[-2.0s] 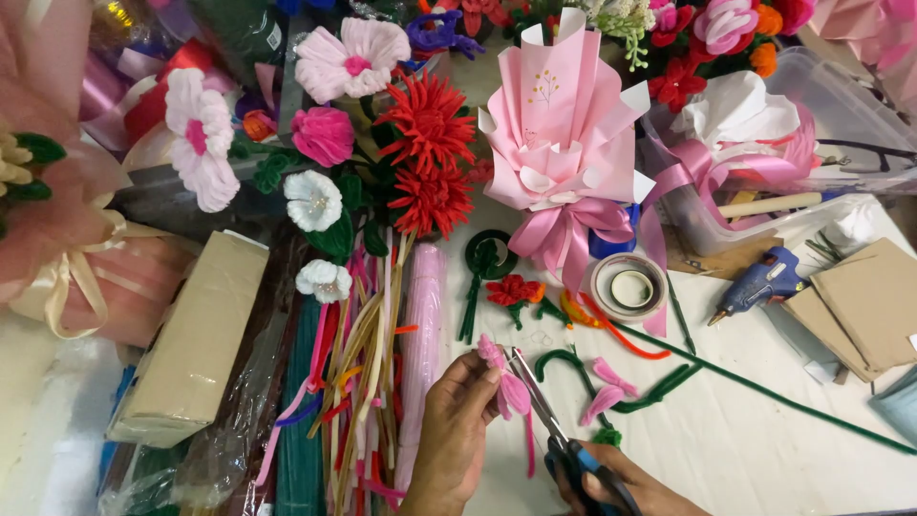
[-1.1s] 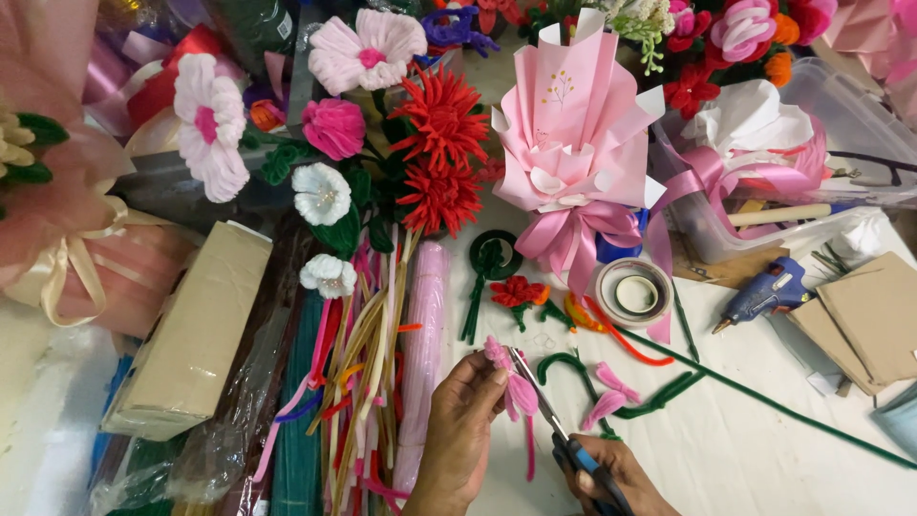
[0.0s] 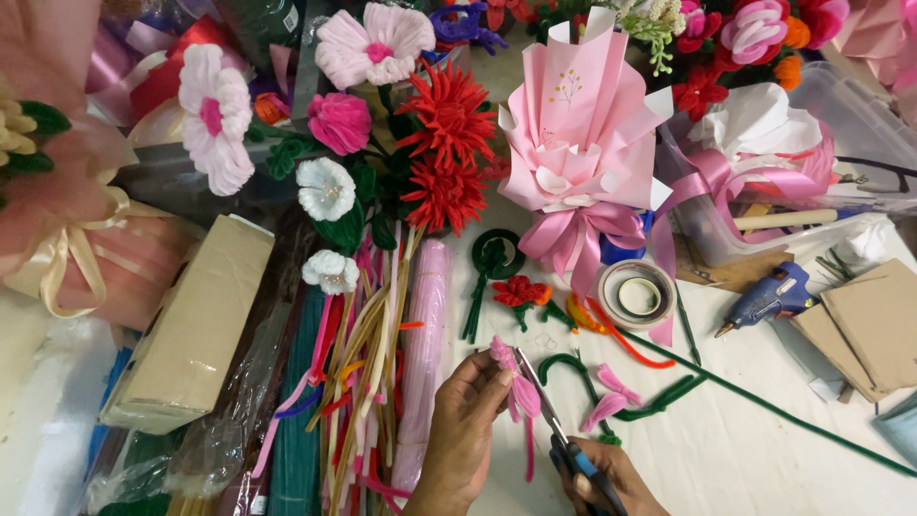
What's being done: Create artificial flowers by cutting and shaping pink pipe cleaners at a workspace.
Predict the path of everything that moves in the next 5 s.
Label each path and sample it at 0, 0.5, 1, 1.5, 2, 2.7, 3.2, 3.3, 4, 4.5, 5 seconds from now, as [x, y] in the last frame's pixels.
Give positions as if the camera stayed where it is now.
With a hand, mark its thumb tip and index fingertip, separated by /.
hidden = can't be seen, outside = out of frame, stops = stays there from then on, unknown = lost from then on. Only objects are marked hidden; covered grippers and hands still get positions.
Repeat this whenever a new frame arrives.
pink pipe cleaner flower: [516, 384] [526, 389] [526, 386] [521, 393] [537, 406] [541, 423] [540, 419] [536, 416] [533, 423] [540, 422] [549, 434]
blue-handled scissors: [565, 441] [566, 441] [569, 439] [605, 427] [736, 353] [717, 347] stops
short pink pipe cleaner strip: [530, 449] [528, 452] [529, 453] [523, 375] stops
left hand: [509, 371]/[510, 352] [522, 378]/[524, 358] [522, 374]/[524, 356] [514, 381]/[518, 371] [528, 400]/[528, 365] [527, 408]/[522, 394] [537, 424]/[550, 396] [530, 424]/[546, 403] [524, 416]/[545, 403] [537, 422]/[550, 422] [538, 431]/[547, 439]
right hand: [565, 472]/[565, 487] [568, 470]/[555, 480] [569, 466]/[575, 485] [590, 455]/[613, 466] [749, 379]/[781, 372] [558, 443]/[539, 418] [544, 424]/[537, 415] [558, 416]/[547, 396] [552, 409]/[562, 430] [553, 407]/[545, 400] [547, 413]/[558, 436]

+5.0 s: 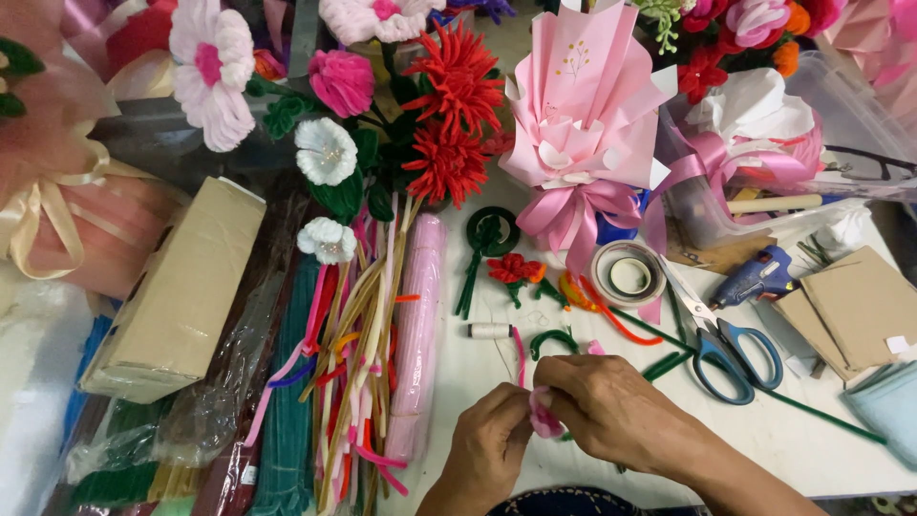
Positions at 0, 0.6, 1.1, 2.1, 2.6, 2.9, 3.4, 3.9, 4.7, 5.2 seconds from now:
pink pipe cleaner flower: [543, 414] [538, 406] [531, 392] [528, 394] [506, 381] [498, 390] [468, 408] [447, 418] [475, 401] [510, 398]
white thread spool: [490, 330] [490, 330] [490, 330] [490, 330] [490, 330] [490, 330] [490, 330] [496, 319] [476, 306] [521, 277]
small red pipe cleaner flower: [514, 269] [514, 269] [514, 269] [514, 269] [514, 269] [514, 269] [514, 269] [514, 269] [517, 250] [528, 248]
left hand: [532, 411]/[540, 419] [520, 405]/[541, 401] [528, 397]/[535, 402] [518, 398]/[526, 408] [529, 394]/[524, 362] [523, 408]/[531, 403] [490, 423]/[497, 406] [464, 421]/[467, 402] [489, 414]/[487, 392] [504, 412]/[502, 411]
right hand: [542, 393]/[553, 416] [564, 397]/[582, 410] [547, 421]/[538, 410] [532, 430]/[526, 419] [549, 387]/[535, 388] [521, 421]/[504, 433] [514, 447]/[501, 445] [515, 323]/[522, 318] [494, 318]/[498, 305] [541, 288]/[540, 287]

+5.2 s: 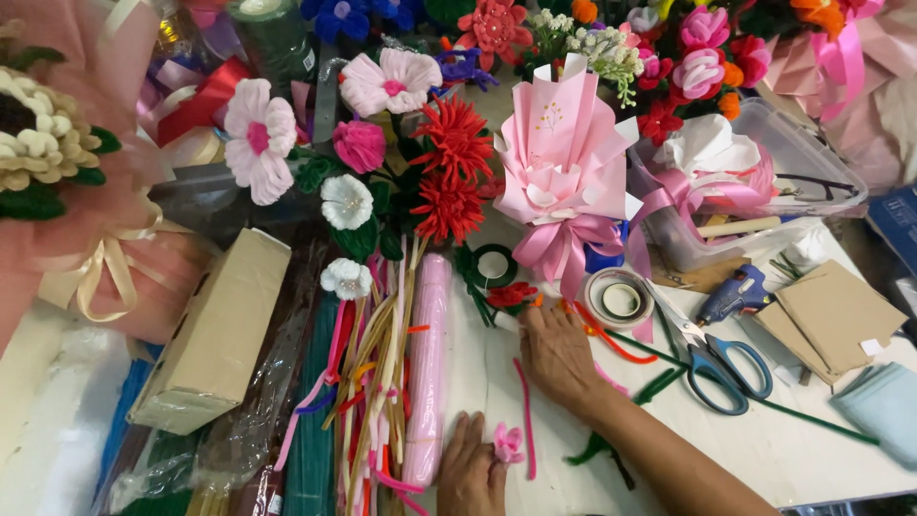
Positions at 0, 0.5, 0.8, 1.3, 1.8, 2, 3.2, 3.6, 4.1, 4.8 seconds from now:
pink pipe cleaner flower: [507, 443] [496, 434] [468, 413] [471, 418] [459, 405] [448, 401] [489, 454] [464, 450] [456, 453] [323, 393]
small red pipe cleaner flower: [510, 295] [512, 295] [499, 312] stops
pink pipe cleaner petal piece: [612, 381] [612, 381] [612, 381] [612, 381] [607, 394] [601, 374] hidden [591, 373] stops
loose bunch of mixed pipe cleaners: [372, 376] [372, 376] [372, 376] [372, 376] [372, 376] [372, 376] [372, 376] [372, 376] [372, 376] [357, 400]
left hand: [502, 457]/[500, 457] [499, 441]/[501, 420] [482, 423]/[503, 423] [488, 433]/[505, 425] [473, 416]/[487, 406] [465, 412]/[474, 395] [506, 471]/[517, 455] [478, 461]/[482, 435] [467, 463]/[470, 439] [338, 412]/[350, 382]
right hand: [529, 332]/[528, 331] [532, 315]/[533, 309] [515, 378]/[510, 383] [498, 437]/[478, 447] [592, 454]/[574, 427] [594, 425]/[575, 397] [529, 338]/[511, 329] [501, 359]/[488, 343] [453, 325]/[449, 290] [431, 391]/[423, 386]

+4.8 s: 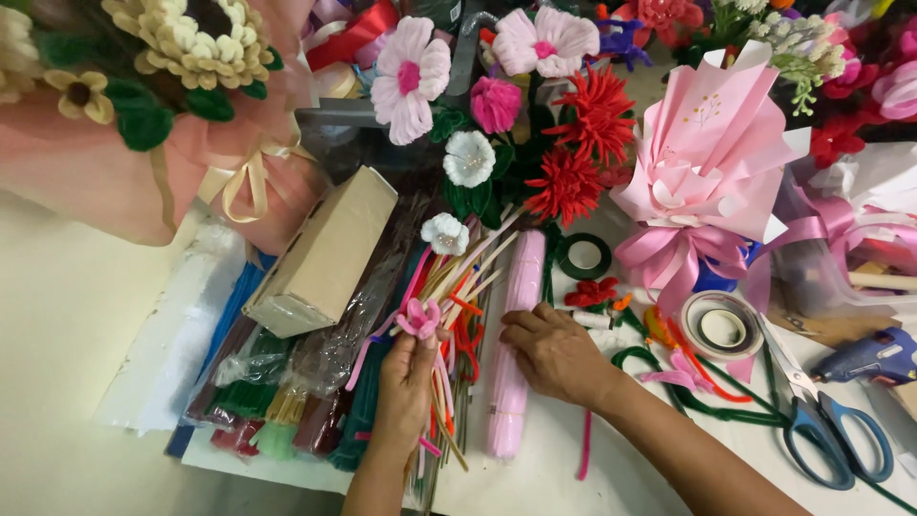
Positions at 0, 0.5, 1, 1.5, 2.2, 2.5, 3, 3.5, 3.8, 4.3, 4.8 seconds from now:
pink pipe cleaner flower: [418, 318] [419, 326] [451, 336] [489, 346] [533, 327] [568, 335] [559, 347] [579, 368] [608, 395] [600, 394] [603, 401]
thin floral wire: hidden hidden hidden [542, 336] [606, 424] [620, 411] [627, 400] [622, 398] [664, 370] [589, 356] [591, 399]
left hand: [431, 338]/[442, 316] [429, 343]/[441, 321] [461, 354]/[473, 331] [498, 363]/[515, 355] [545, 339]/[563, 341] [581, 354]/[602, 343] [575, 366]/[585, 395] [592, 382]/[615, 367] [597, 391]/[620, 377] [594, 394]/[617, 382] [599, 400]/[612, 382]
right hand: [512, 346]/[504, 339] [496, 373]/[475, 361] [572, 332]/[559, 327] [542, 327]/[524, 317] [599, 421]/[588, 438] [604, 401]/[587, 406] [636, 405]/[617, 405] [630, 405]/[614, 404] [674, 389]/[660, 389] [628, 396]/[623, 403] [624, 412]/[604, 380]

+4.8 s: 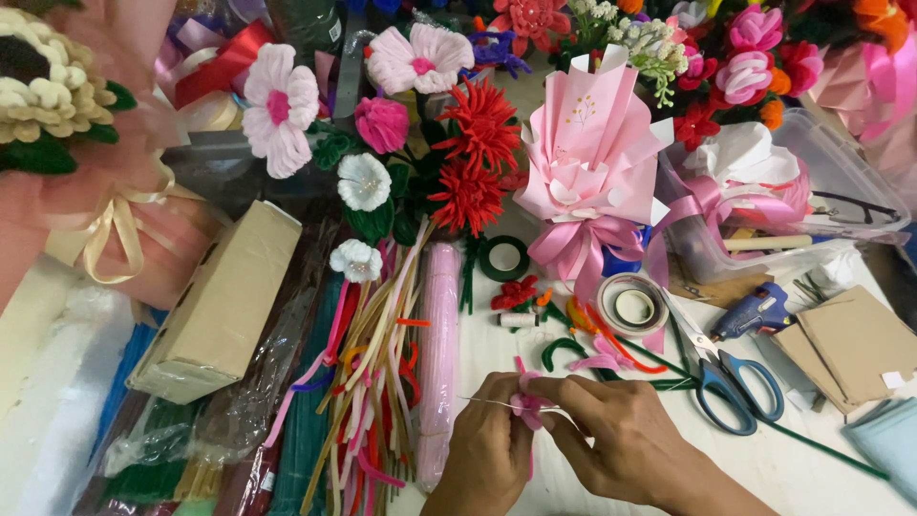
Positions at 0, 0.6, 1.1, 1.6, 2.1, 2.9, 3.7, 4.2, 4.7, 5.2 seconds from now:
pink pipe cleaner flower: [529, 406] [531, 401] [535, 411] [537, 409] [533, 392] [536, 405] [550, 427] [544, 415] [550, 419] [549, 412]
thin floral wire: [516, 407] [523, 382] [506, 389] [510, 383] [503, 357] hidden [497, 403] [509, 404] [523, 406] [521, 448]
left hand: [526, 405]/[536, 384] [525, 409]/[548, 395] [533, 425]/[537, 408] [535, 420]/[542, 415] [535, 407]/[542, 401] [551, 413]/[543, 406] [558, 433]/[546, 419] [549, 423]/[548, 404] [561, 429]/[561, 413] [557, 422]/[553, 419]
right hand: [549, 413]/[525, 385] [555, 400]/[540, 361] [554, 405]/[536, 406] [548, 400]/[548, 408] [538, 416]/[524, 359] [566, 393]/[544, 368] [561, 410]/[563, 413] [585, 410]/[574, 394] [576, 413]/[573, 413] [565, 432]/[572, 432]

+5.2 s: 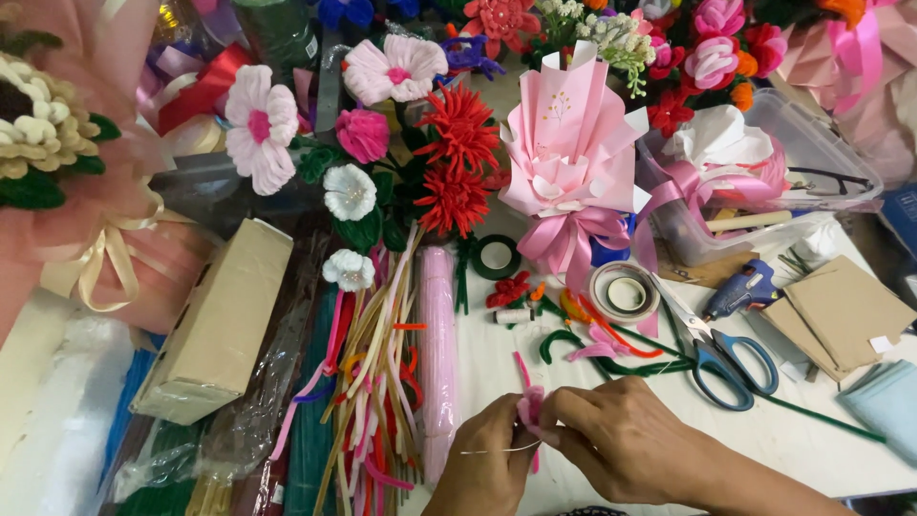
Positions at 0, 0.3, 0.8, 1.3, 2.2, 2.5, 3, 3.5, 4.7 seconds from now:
pink pipe cleaner flower: [532, 411] [533, 407] [532, 405] [526, 404] [465, 367] [469, 379] [502, 409] [461, 381] [466, 391]
thin floral wire: [504, 450] [506, 423] hidden hidden [572, 404] [569, 417] [558, 423] [542, 422] [541, 431]
left hand: [541, 421]/[538, 418] [546, 415]/[533, 419] [546, 422]/[551, 421] [540, 413]/[545, 416] [473, 372]/[495, 361] [486, 382]/[504, 373] [485, 399]/[501, 382] [466, 389]/[488, 385] [478, 401]/[492, 403]
right hand: [547, 430]/[553, 430] [549, 417]/[555, 416] [558, 403]/[538, 381] [543, 401]/[536, 387] [613, 430]/[589, 425] [610, 441]/[590, 432] [605, 445]/[593, 431] [595, 441]/[573, 434] [579, 445]/[560, 442]

